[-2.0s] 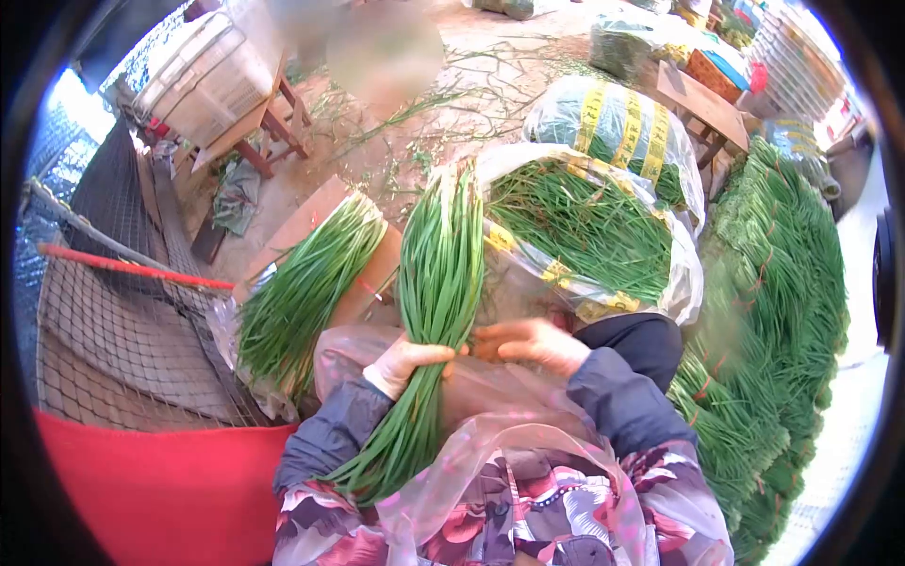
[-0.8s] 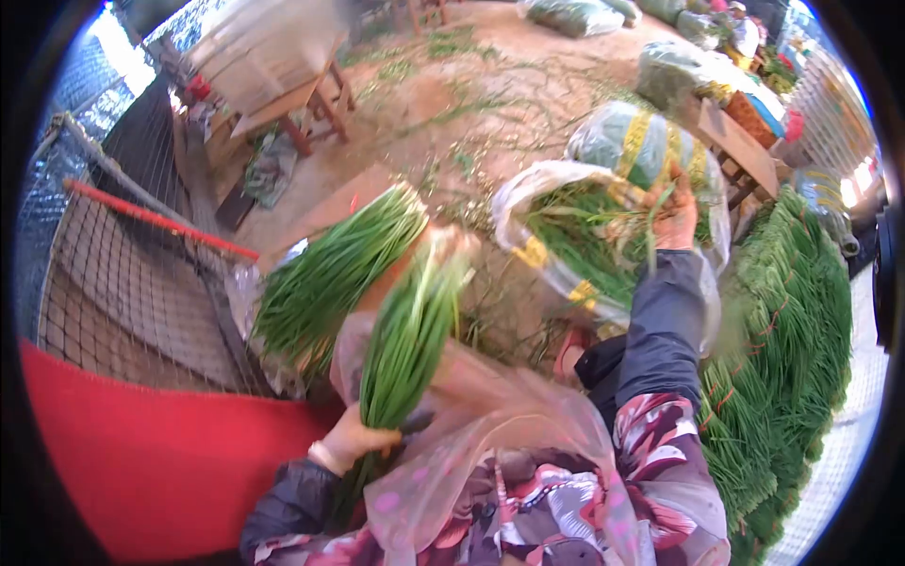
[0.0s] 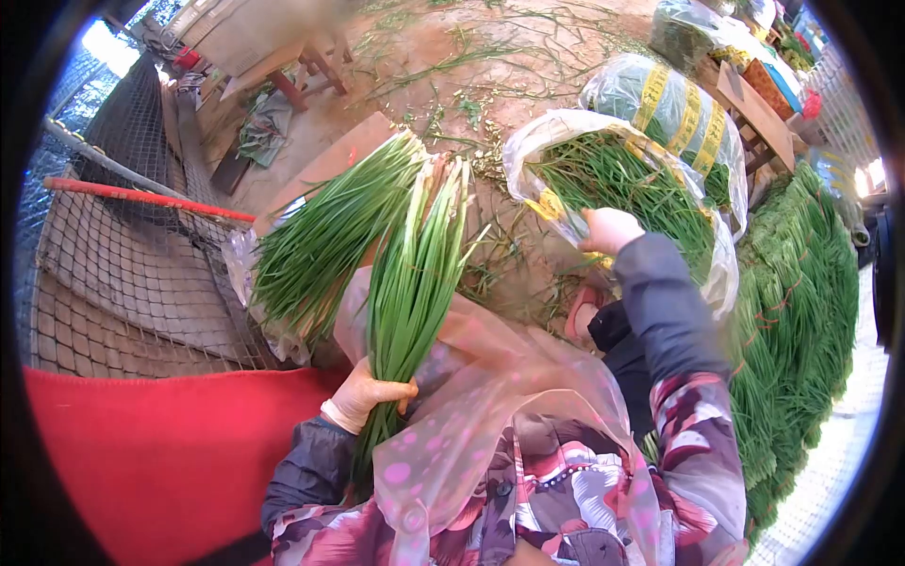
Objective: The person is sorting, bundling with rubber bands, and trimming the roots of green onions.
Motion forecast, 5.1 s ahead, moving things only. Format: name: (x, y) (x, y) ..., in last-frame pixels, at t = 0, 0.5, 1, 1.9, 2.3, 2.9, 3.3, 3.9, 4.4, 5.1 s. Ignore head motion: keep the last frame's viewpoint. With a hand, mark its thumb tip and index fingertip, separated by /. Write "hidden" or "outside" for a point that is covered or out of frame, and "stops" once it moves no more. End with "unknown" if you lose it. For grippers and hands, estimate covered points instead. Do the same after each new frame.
bunch of green onions: (407, 304) (422, 302) (440, 310) (460, 316) (446, 297) (409, 317) (405, 326) stops
left hand: (417, 390)/(414, 377) (418, 390)/(421, 381) (437, 401)/(442, 380) (442, 389)/(435, 343) (413, 366)/(390, 313) (373, 374)/(356, 323) (375, 391)/(350, 345) (351, 380)/(340, 331) (368, 375)/(354, 333) (371, 373)/(357, 327)
right hand: (567, 231)/(578, 199) (496, 226)/(487, 221) (492, 234)/(493, 204) (705, 195)/(708, 214) (487, 291)/(485, 297) (439, 304)/(444, 255) (565, 197)/(557, 201) (501, 236)/(491, 261) (460, 288)/(475, 263) (439, 295)/(434, 281)

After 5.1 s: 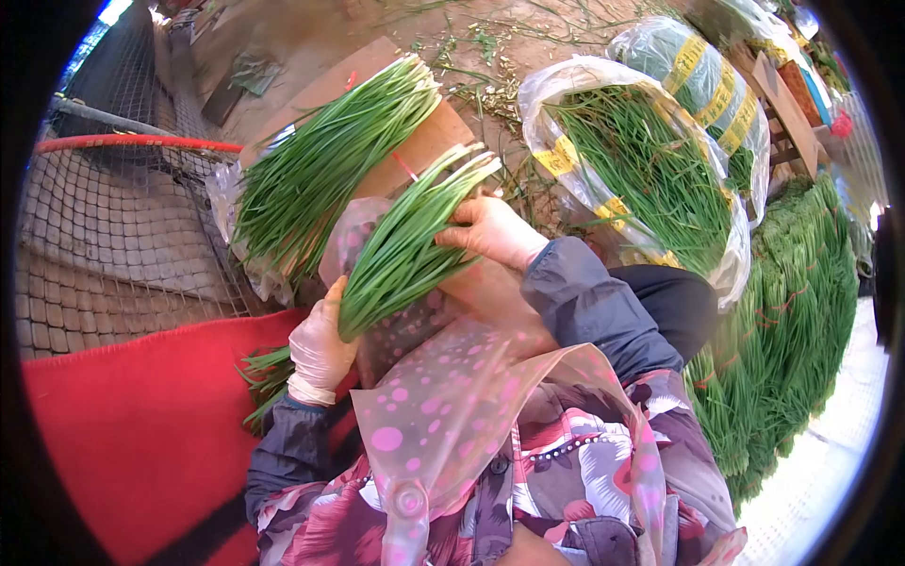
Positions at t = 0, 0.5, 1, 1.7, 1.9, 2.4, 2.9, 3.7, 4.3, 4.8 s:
bunch of green onions: (393, 269) (394, 271) (402, 255) (415, 247) (424, 249) (429, 260) (412, 266) (439, 227) (448, 228) (417, 223)
left hand: (354, 325)/(340, 274) (349, 335)/(336, 287) (366, 335)/(360, 283) (389, 354)/(395, 334) (399, 353)/(403, 336) (403, 355)/(403, 322) (381, 362)/(386, 331) (388, 337)/(433, 304) (463, 326)/(464, 304) (422, 320)/(420, 299)
right hand: (436, 241)/(432, 223) (566, 182)/(572, 180) (498, 136)/(494, 138) (610, 140)/(597, 136) (536, 187)/(548, 158) (499, 247)/(489, 230) (544, 169)/(547, 172) (457, 214)/(416, 196) (500, 181)/(513, 169) (525, 141)/(520, 120)

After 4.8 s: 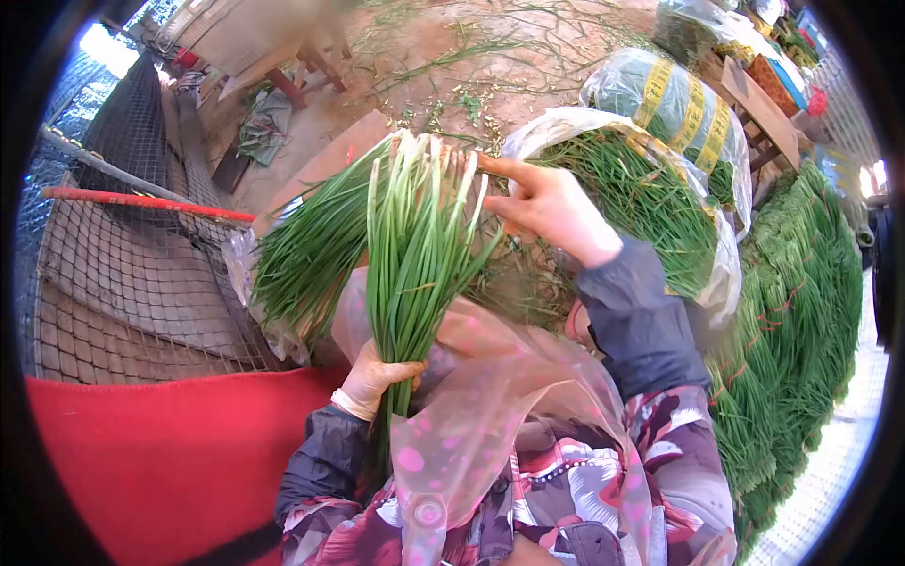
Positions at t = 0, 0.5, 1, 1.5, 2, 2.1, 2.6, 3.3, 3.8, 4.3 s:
bunch of green onions: (414, 283) (398, 288) (406, 295) (415, 291) (427, 289) (425, 291) (440, 298) (441, 317) (434, 303) (422, 291)
left hand: (424, 365)/(422, 348) (413, 368)/(415, 349) (425, 363)/(424, 345) (433, 369)/(433, 337) (441, 359)/(443, 326) (431, 357)/(441, 332) (423, 353)/(465, 341) (418, 389)/(455, 356) (418, 391)/(455, 349) (417, 395)/(433, 347)
right hand: (492, 206)/(489, 187) (505, 220)/(497, 217) (478, 274)/(469, 251) (467, 273)/(472, 286) (465, 292)/(477, 284) (471, 293)/(481, 295) (481, 298)/(479, 244) (506, 347)/(516, 352) (478, 323)/(479, 331) (553, 185)/(531, 179)

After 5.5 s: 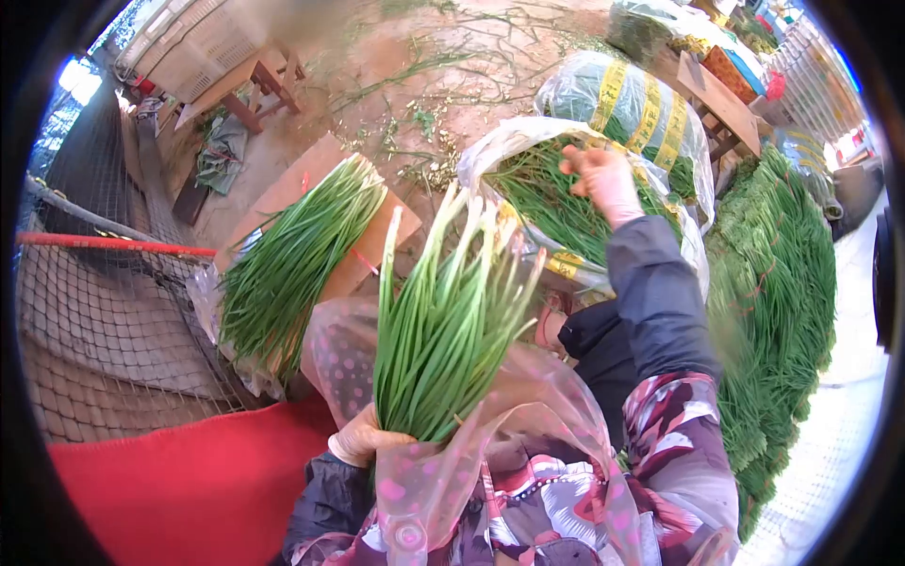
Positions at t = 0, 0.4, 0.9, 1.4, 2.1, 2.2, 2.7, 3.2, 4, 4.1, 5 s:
bunch of green onions: (436, 347) (407, 312) (421, 332) (417, 288) (606, 214) (586, 240) (519, 317) (519, 356) (464, 176) (476, 174) (496, 271)
left hand: (415, 440)/(430, 402) (406, 416)/(416, 355) (411, 427)/(421, 376) (419, 396)/(429, 341) (390, 283)/(396, 197) (362, 237)/(409, 175) (432, 227)/(422, 191) (454, 268)/(457, 208) (327, 78)/(314, 66) (330, 79)/(316, 59) (501, 185)/(497, 171)
right hand: (577, 152)/(572, 172) (532, 255)/(522, 282) (629, 122)/(618, 142) (546, 269)/(452, 258) (637, 182)/(545, 155) (589, 245)/(513, 204) (467, 267)/(473, 256) (456, 263)/(454, 250) (616, 271)/(620, 268) (621, 257)/(614, 233) (682, 187)/(661, 219)

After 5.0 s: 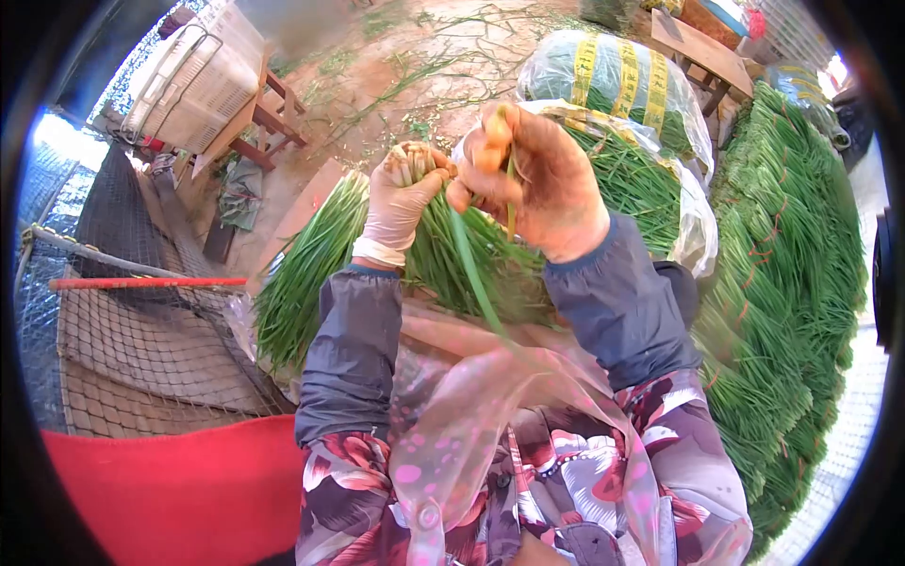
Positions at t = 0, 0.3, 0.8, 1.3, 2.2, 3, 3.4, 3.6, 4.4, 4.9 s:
bunch of green onions: (452, 241) (404, 189) (435, 202) (441, 177) (434, 205) (434, 220) (432, 222) (426, 220) (437, 231) (374, 294)
left hand: (441, 167)/(435, 156) (332, 106)/(325, 97) (399, 94)/(384, 90) (533, 312)/(548, 289) (468, 311)/(472, 293) (466, 329)/(469, 321) (459, 331)/(457, 311) (458, 327)/(452, 305) (442, 343)/(436, 319) (355, 409)/(348, 365)
right hand: (552, 112)/(527, 143) (527, 284)/(544, 281) (431, 199)/(441, 192) (495, 217)/(445, 232) (448, 266)/(431, 253) (445, 229)/(446, 167) (448, 231)/(456, 226) (456, 222)/(466, 227) (446, 236)/(449, 225) (444, 201)/(450, 199)

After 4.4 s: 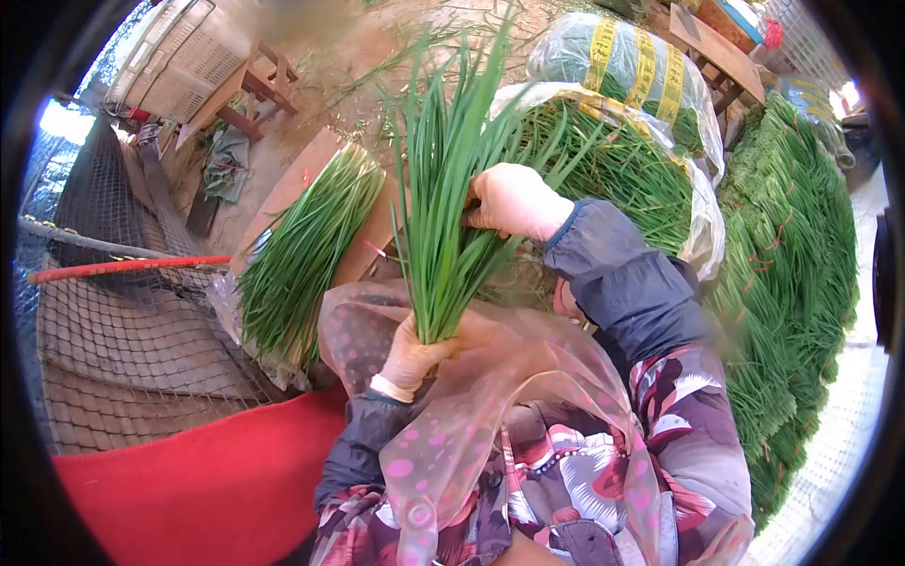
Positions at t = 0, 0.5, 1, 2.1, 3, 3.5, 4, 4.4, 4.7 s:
bunch of green onions: (450, 219) (377, 286) (379, 294) (376, 302) (369, 310) (417, 231) (227, 238) (298, 215) (305, 224)
left hand: (451, 342)/(445, 315) (358, 414)/(348, 364) (362, 405)/(347, 374) (374, 409)/(363, 376) (355, 418)/(349, 390) (394, 327)/(370, 281) (310, 259)/(274, 217) (327, 251)/(296, 205) (317, 248)/(291, 198)
right hand: (463, 227)/(466, 215) (460, 186)/(466, 185) (415, 253)/(382, 248) (391, 327)/(403, 313) (550, 272)/(553, 241) (413, 275)/(383, 275) (295, 214)/(275, 199) (335, 211)/(297, 178) (469, 220)/(464, 210)

